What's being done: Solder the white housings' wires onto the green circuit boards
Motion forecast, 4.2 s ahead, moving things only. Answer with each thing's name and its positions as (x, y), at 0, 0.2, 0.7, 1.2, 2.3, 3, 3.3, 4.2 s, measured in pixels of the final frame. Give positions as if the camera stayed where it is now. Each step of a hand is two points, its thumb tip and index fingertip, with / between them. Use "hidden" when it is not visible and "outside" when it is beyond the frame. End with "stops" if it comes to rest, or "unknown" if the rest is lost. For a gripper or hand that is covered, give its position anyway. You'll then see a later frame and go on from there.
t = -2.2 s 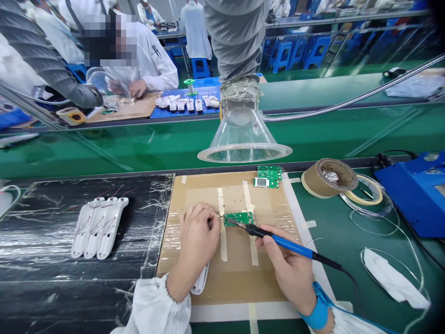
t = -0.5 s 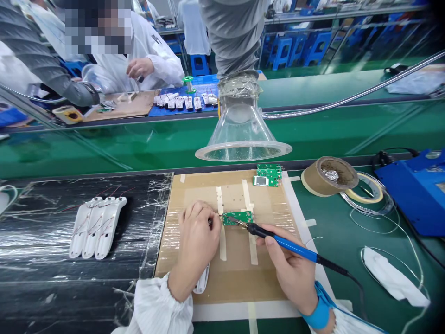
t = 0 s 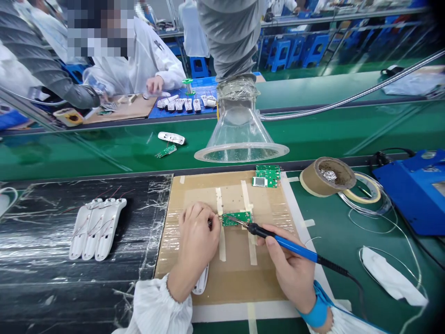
blue soldering iron: (282, 241) (282, 241) (278, 251) (271, 259) (246, 265) (282, 258) (297, 267) (295, 266)
white plastic housing with wires: (202, 271) (202, 270) (203, 255) (206, 254) (224, 256) (231, 253) stops
left hand: (211, 215)/(215, 225) (212, 216)/(216, 224) (188, 254)/(205, 246) (198, 251)/(207, 238) (219, 246)/(230, 247) (224, 231)/(232, 233) stops
right hand: (266, 236)/(262, 228) (267, 237)/(262, 228) (262, 244)/(257, 229) (254, 253)/(248, 239) (239, 258)/(229, 239) (267, 251)/(264, 228) (277, 259)/(272, 244) (276, 259)/(271, 246)

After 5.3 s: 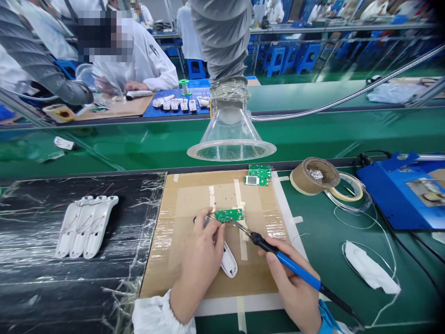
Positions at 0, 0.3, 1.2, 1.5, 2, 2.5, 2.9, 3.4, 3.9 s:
blue soldering iron: (284, 258) (282, 259) (303, 247) (341, 215) (303, 232) (269, 192) (266, 200) (238, 224) (237, 224)
white plastic housing with wires: (225, 251) (225, 252) (226, 251) (227, 252) (224, 253) (150, 154) (128, 151) stops
green circuit board: (229, 215) (229, 215) (229, 215) (229, 215) (229, 215) (160, 143) (128, 142) stops
white plastic housing with wires: (99, 226) (99, 226) (99, 226) (99, 226) (99, 226) (99, 226) (92, 221) (184, 234) (182, 245)
green circuit board: (257, 181) (257, 181) (257, 181) (257, 181) (257, 181) (255, 182) (253, 191) (221, 220) (225, 218)
left hand: (218, 225)/(222, 227) (218, 225)/(221, 229) (218, 225)/(221, 228) (218, 225)/(221, 227) (219, 226)/(222, 230) (160, 164)/(155, 156) (96, 220)/(95, 226) (182, 237)/(180, 240) (194, 211)/(198, 204)
right hand: (267, 253)/(264, 240) (267, 254)/(263, 242) (287, 238)/(286, 227) (324, 204)/(330, 191) (288, 219)/(282, 206) (258, 188)/(255, 180) (254, 197)/(254, 192) (227, 217)/(223, 219) (226, 221)/(220, 220)

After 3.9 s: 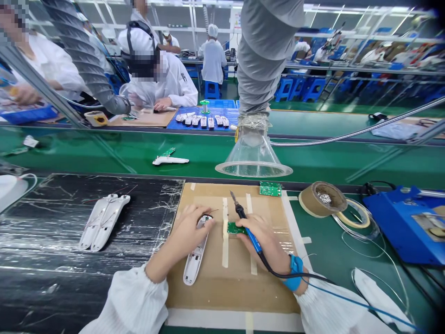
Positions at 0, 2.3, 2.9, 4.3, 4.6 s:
blue soldering iron: (251, 235) hidden (261, 236) (286, 249) (284, 253)
white plastic housing with wires: (197, 250) (203, 278) (212, 287) (197, 261) (198, 260)
left hand: (211, 218)/(213, 212) (217, 226)/(218, 232) (227, 239)/(232, 248) (223, 223)/(223, 232) (223, 223)/(222, 231)

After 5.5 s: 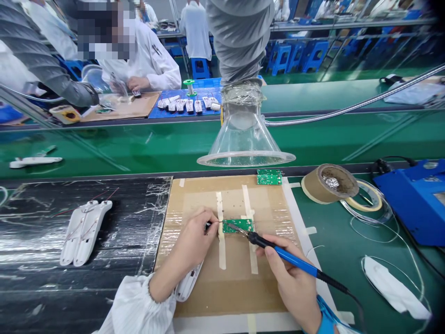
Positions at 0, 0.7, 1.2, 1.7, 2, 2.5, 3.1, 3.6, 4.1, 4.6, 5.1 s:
white plastic housing with wires: (191, 268) (190, 269) (191, 269) (192, 269) (194, 270) (194, 268) (202, 269) (195, 268) stops
left hand: (214, 222)/(216, 232) (214, 222)/(216, 232) (214, 221)/(216, 231) (214, 222)/(216, 232) (214, 227)/(217, 226) (201, 236)/(205, 239) (217, 224)/(219, 234) (214, 223)/(218, 233) stops

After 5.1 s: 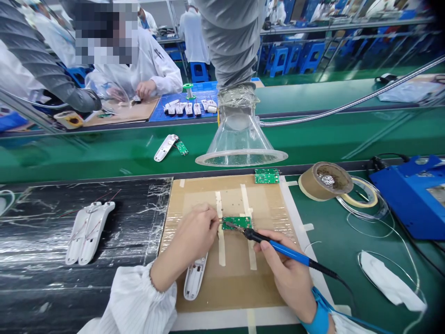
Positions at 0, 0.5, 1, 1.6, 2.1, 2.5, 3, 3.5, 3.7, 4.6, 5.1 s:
blue soldering iron: (277, 246) (277, 245) (280, 245) (280, 246) (280, 251) (279, 252) (280, 251) (279, 246) (282, 250) (218, 286) (223, 282)
left hand: (214, 220)/(216, 229) (215, 217)/(216, 229) (214, 217)/(215, 229) (215, 221)/(216, 232) (216, 223)/(216, 237) (215, 221)/(216, 235) (214, 222)/(216, 233) (207, 228)/(215, 226) (186, 245)/(197, 232) (192, 270)/(205, 265) (199, 265)/(212, 269)
right hand: (262, 242)/(258, 234) (262, 239)/(257, 233) (265, 240)/(262, 234) (265, 243)/(261, 234) (264, 246)/(260, 239) (262, 246)/(258, 241) (266, 246)/(261, 240) (269, 242)/(266, 231) (266, 245)/(264, 231) (204, 279)/(200, 279) (208, 275)/(204, 272)

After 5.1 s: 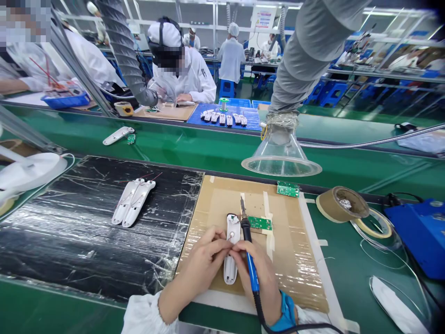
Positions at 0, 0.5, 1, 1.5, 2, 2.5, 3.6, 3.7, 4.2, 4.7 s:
blue soldering iron: (250, 262) (258, 252) (296, 258) (316, 266) stops
white plastic housing with wires: (232, 249) (231, 250) (243, 249) (252, 247) stops
left hand: (227, 247)/(237, 252) (232, 241)/(241, 249) (242, 230)/(249, 234) (247, 226)/(252, 232) stops
right hand: (237, 254)/(234, 250) (243, 246)/(241, 241) (284, 249)/(283, 228) (299, 259)/(295, 241) (301, 260)/(296, 246) stops

